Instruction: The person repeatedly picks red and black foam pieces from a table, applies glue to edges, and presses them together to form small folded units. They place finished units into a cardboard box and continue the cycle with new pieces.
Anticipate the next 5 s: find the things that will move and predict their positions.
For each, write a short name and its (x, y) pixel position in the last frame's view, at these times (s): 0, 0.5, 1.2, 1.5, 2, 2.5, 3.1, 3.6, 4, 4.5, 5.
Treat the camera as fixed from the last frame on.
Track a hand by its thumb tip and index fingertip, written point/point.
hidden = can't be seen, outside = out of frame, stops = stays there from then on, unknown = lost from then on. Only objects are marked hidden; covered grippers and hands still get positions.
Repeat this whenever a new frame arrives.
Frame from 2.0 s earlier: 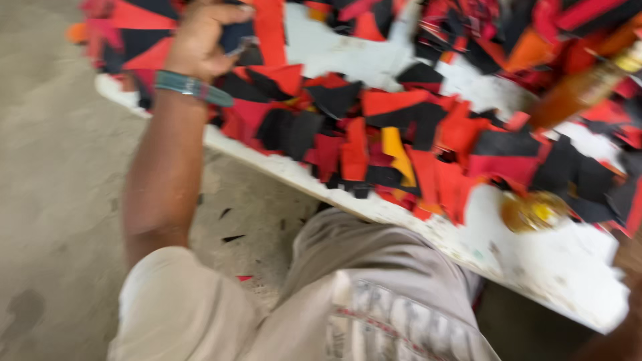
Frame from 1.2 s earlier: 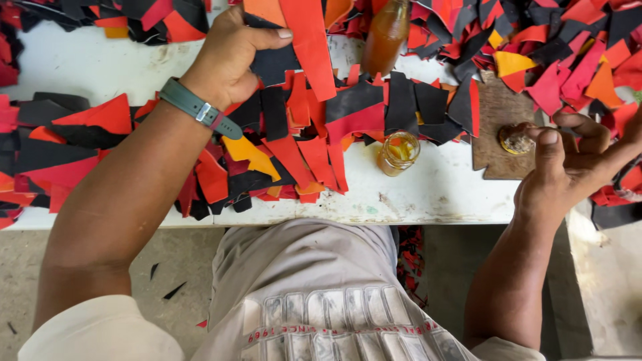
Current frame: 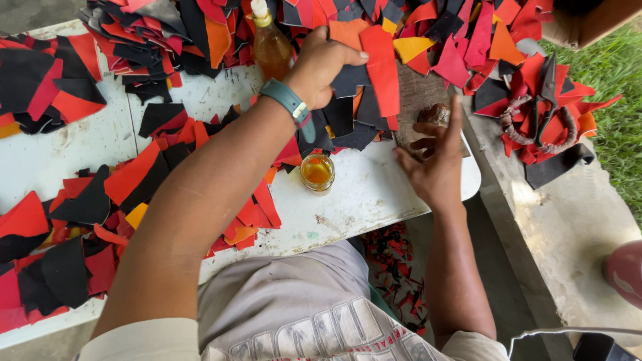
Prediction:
bunch of red, orange and black foam pieces: (366, 65) (344, 100) (337, 110) (313, 124) stops
bunch of black and crimson foam pieces: (164, 120) (164, 120) (164, 120) (164, 120) (164, 120) (157, 132) (84, 104) (200, 229) (207, 222) (236, 213) (235, 231)
left hand: (361, 56)/(356, 36) (337, 95)/(340, 70) (321, 90)/(307, 64) (248, 56)/(236, 40) (169, 113)/(190, 81) (185, 120)/(192, 110) (133, 89)/(118, 69) (231, 170)/(252, 149) (243, 144)/(243, 141) (246, 157)/(252, 152) (261, 163)/(268, 170)
right hand: (403, 151)/(466, 99) (389, 160)/(438, 103) (394, 154)/(440, 99) (413, 146)/(453, 97) (427, 127)/(470, 89) (423, 135)/(467, 99) (381, 150)/(407, 106) (293, 166)/(313, 97) (289, 177)/(309, 113) (308, 172)/(347, 91) (299, 173)/(330, 97)

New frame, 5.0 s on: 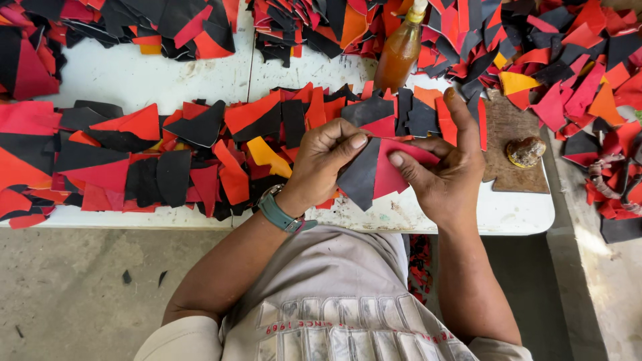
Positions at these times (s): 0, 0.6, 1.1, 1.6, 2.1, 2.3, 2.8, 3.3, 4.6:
bunch of black and crimson foam pieces: (379, 167) (368, 147) (349, 154) (354, 154) (377, 138) (375, 144) (383, 171) (385, 169) (374, 169)
left hand: (363, 138)/(364, 147) (356, 136)/(358, 128) (341, 142)/(344, 137) (354, 141)/(358, 137) (357, 126)/(357, 125) (354, 132)/(354, 131) (376, 157)/(379, 153) (369, 158)/(373, 152) (359, 163)/(358, 151)
right hand: (393, 157)/(451, 97) (414, 169)/(453, 109) (400, 197)/(407, 165) (422, 201)/(423, 163) (423, 199)/(424, 167) (424, 201)/(422, 176) (410, 204)/(405, 163) (406, 209)/(408, 168) (382, 206)/(389, 157)

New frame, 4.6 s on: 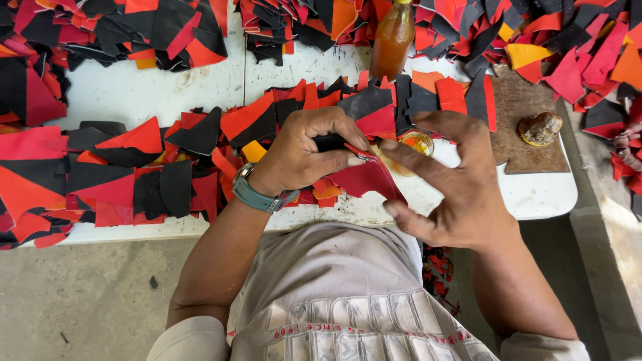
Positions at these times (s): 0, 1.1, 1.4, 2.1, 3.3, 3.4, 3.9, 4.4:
bunch of black and crimson foam pieces: (356, 170) (363, 112) (367, 119) (345, 123) (351, 129) (352, 128) (359, 132) (351, 127)
left hand: (358, 158)/(356, 146) (368, 130)/(372, 105) (362, 140)/(370, 113) (341, 149)/(347, 123) (348, 154)/(353, 126) (351, 153)/(355, 125) (360, 159)/(365, 131) (353, 153)/(358, 124)
right hand: (384, 201)/(386, 150) (405, 152)/(435, 93) (395, 185)/(397, 128) (428, 173)/(424, 154) (441, 189)/(427, 153) (441, 192)/(427, 158) (400, 198)/(396, 139) (390, 208)/(383, 166)

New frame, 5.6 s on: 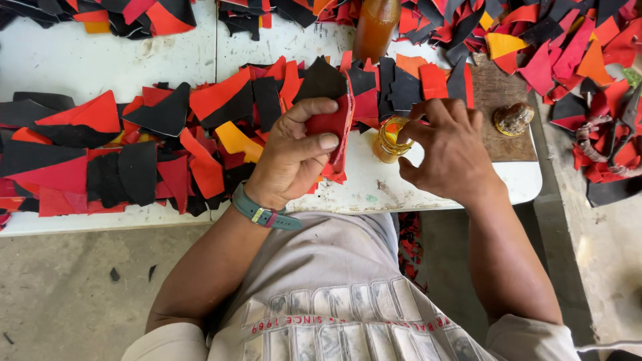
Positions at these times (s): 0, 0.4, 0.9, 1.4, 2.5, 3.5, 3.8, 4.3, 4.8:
bunch of black and crimson foam pieces: (326, 105) (326, 102) (316, 84) (316, 85) (329, 89) (314, 72) (314, 74) (323, 82) (337, 95)
left hand: (329, 142)/(330, 106) (334, 136)/(326, 113) (340, 119)/(328, 100) (341, 124)/(328, 109) (335, 131)/(335, 85) (348, 132)/(325, 62) (350, 130)/(326, 61) (331, 123)/(336, 76) (345, 139)/(348, 93)
right hand: (405, 161)/(405, 139) (405, 158)/(410, 141) (356, 146)/(390, 101) (362, 138)/(390, 94) (371, 186)/(369, 135) (360, 190)/(367, 150) (367, 193)/(375, 150) (393, 194)/(397, 138) (368, 181)/(370, 124)

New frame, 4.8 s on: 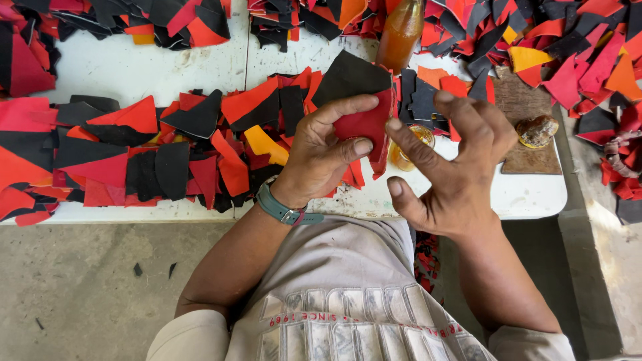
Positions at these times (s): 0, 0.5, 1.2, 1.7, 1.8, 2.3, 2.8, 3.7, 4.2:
bunch of black and crimson foam pieces: (359, 102) (350, 100) (355, 124) (358, 141) (355, 145) (416, 93) (410, 92) (415, 81) (415, 81)
small glass glue jar: (411, 148) (411, 148) (411, 148) (411, 148) (411, 148) (411, 148) (411, 148) (439, 145) (463, 151)
glue-crusted yellow jar lid: (537, 131) (537, 131) (537, 131) (537, 131) (537, 131) (533, 137) (531, 140) (480, 136) (512, 132)
left hand: (365, 145)/(370, 102) (359, 143)/(364, 99) (359, 162)/(369, 125) (355, 188)/(374, 147) (354, 191)/(360, 136) (413, 95)/(425, 40) (408, 88)/(414, 60) (449, 172)/(435, 127) (483, 208)/(486, 165)
right hand: (386, 185)/(390, 131) (401, 239)/(375, 184) (433, 143)/(439, 90) (367, 171)/(394, 102) (368, 173)/(400, 98) (470, 142)/(578, 76) (518, 143)/(539, 125) (452, 162)/(491, 125) (519, 185)/(532, 133)

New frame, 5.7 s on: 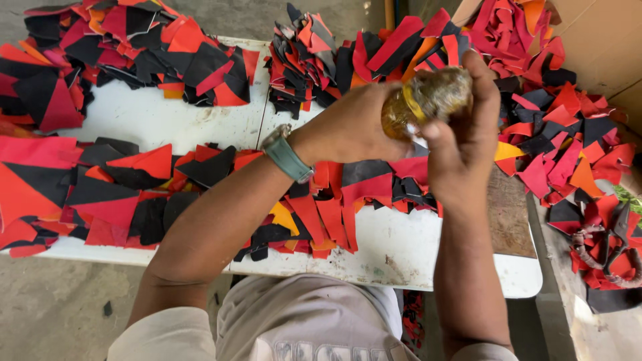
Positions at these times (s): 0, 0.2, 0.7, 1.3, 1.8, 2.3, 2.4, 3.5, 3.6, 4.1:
small glass glue jar: (403, 112) (393, 96) (496, 115) (444, 154) (447, 145) stops
glue-crusted yellow jar lid: (439, 95) (424, 77) (537, 96) (467, 143) (461, 133) stops
left hand: (410, 150)/(415, 113) (409, 127)/(404, 87) (493, 154)/(504, 111) (451, 132)/(453, 83) (418, 132)/(406, 92) (514, 6)/outside (461, 44)/outside (385, 179)/(318, 69) (400, 183)/(346, 90) (354, 158)/(347, 46)
right hand: (426, 124)/(473, 64) (412, 100)/(455, 45) (495, 141)/(607, 93) (444, 157)/(498, 117) (464, 154)/(522, 109) (416, 175)/(419, 144) (398, 161)/(413, 109) (329, 242)/(351, 171) (349, 208)/(361, 158) (357, 246)/(371, 193)

